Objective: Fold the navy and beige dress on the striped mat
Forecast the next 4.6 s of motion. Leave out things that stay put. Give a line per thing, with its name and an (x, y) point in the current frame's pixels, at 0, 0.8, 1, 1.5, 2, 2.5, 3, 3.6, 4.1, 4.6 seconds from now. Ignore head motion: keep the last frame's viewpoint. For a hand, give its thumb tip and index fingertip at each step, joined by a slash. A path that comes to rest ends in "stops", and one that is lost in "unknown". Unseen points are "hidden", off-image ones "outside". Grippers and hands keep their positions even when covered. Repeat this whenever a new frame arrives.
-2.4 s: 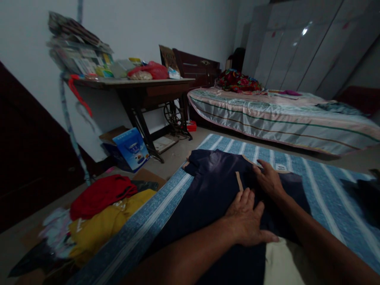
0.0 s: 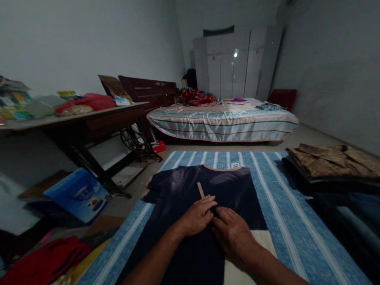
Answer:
left hand: (211, 216)/(219, 204) (234, 195)/(234, 185) (237, 197)/(235, 184) (241, 197)/(233, 181) (240, 189)/(233, 179) (243, 189)/(236, 178) (236, 187)/(230, 176) (236, 187)/(228, 176) (241, 187)/(234, 176) (243, 186)/(235, 176)

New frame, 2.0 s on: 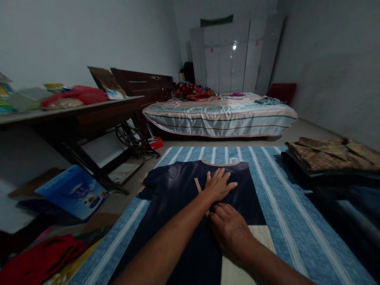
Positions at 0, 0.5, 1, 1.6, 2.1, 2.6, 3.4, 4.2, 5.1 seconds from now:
left hand: (238, 184)/(231, 174) (240, 184)/(234, 173) (234, 182)/(227, 172) (234, 183)/(226, 172) (239, 183)/(232, 171) (241, 181)/(233, 171) (234, 179)/(222, 169) (233, 184)/(221, 172) (224, 185)/(210, 174)

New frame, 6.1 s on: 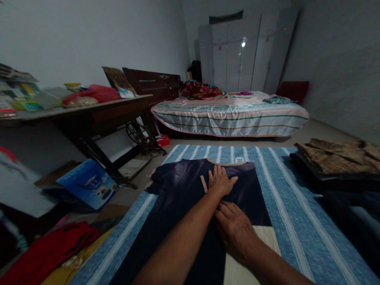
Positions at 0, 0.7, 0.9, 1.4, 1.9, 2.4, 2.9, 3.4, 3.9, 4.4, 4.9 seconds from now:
right hand: (218, 222)/(209, 215) (218, 222)/(209, 216) (218, 222)/(210, 218) (218, 222)/(210, 216) (218, 222)/(211, 216) (218, 221)/(211, 216) (218, 220)/(214, 221) (218, 220)/(213, 220) (218, 220)/(214, 220) (218, 221)/(213, 221) (219, 222)/(213, 223)

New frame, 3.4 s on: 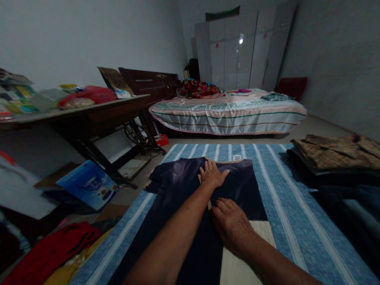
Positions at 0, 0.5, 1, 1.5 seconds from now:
left hand: (228, 169)/(213, 162) (224, 165)/(213, 160) (229, 178)/(218, 168) (209, 197)/(203, 184)

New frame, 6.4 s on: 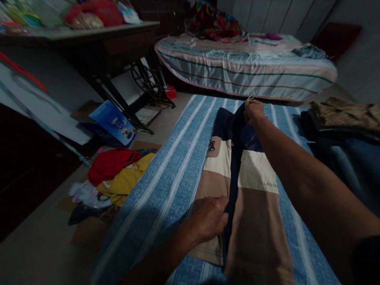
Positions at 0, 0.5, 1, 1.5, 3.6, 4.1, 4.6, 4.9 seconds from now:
navy and beige dress: (236, 184) (236, 185) (236, 184) (236, 185) (231, 181) (232, 180) (232, 180) (231, 175)
left hand: (225, 216)/(227, 211) (226, 234)/(226, 227) (204, 262)/(211, 251) (193, 258)/(198, 255) (220, 155)/(221, 145) (226, 153)/(220, 141) (227, 153)/(222, 143) (214, 144)/(215, 135)
right hand: (246, 100)/(243, 104) (242, 125)/(243, 116) (230, 208)/(222, 208) (221, 250)/(215, 248) (206, 247)/(210, 246) unknown

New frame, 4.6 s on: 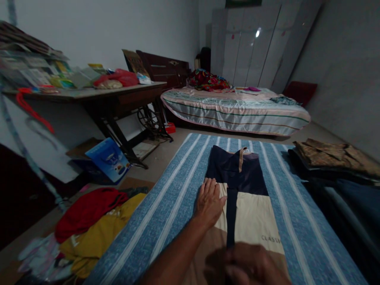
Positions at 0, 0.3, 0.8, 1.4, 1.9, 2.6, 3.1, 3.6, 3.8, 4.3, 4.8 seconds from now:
navy and beige dress: (232, 236) (230, 227) (230, 227) (231, 225) (230, 223) (228, 213) (227, 205) (226, 196) stops
left hand: (225, 197)/(219, 184) (211, 187)/(212, 177) (208, 186)/(211, 176) (209, 180)/(213, 172) (221, 186)/(219, 177) (224, 171)/(217, 163) (217, 157)/(213, 155) (214, 150)/(213, 150) (214, 147)/(213, 145) (214, 145)/(213, 143) (214, 146)/(215, 142)
right hand: (225, 277)/(218, 273) (228, 184)/(228, 187) (223, 185)/(224, 187) (228, 188)/(228, 189) (225, 186)/(226, 190) (241, 161)/(243, 160) (240, 162)/(241, 157) (239, 159)/(245, 150) (237, 161)/(241, 150) (238, 160)/(239, 150) (238, 158)/(240, 150)

